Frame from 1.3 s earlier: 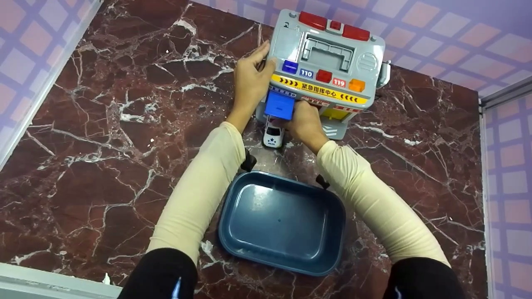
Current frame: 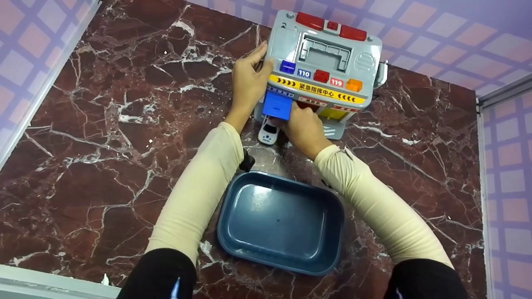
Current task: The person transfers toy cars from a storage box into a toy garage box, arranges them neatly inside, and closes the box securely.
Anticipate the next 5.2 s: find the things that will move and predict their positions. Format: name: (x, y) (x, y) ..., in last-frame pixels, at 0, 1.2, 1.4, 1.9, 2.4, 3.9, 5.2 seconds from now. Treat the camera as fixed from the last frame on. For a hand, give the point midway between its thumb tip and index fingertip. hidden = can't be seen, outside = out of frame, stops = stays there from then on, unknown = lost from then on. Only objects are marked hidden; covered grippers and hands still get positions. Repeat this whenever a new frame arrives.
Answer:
right hand: (279, 112) (278, 114) (281, 114) (278, 116) (270, 125) (278, 118) (272, 118)

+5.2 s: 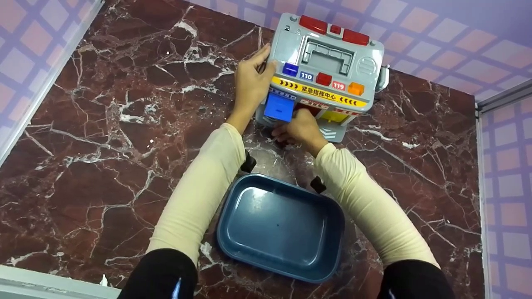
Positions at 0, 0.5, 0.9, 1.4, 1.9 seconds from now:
right hand: (273, 120) (278, 121) (279, 118) (282, 112) (283, 110)

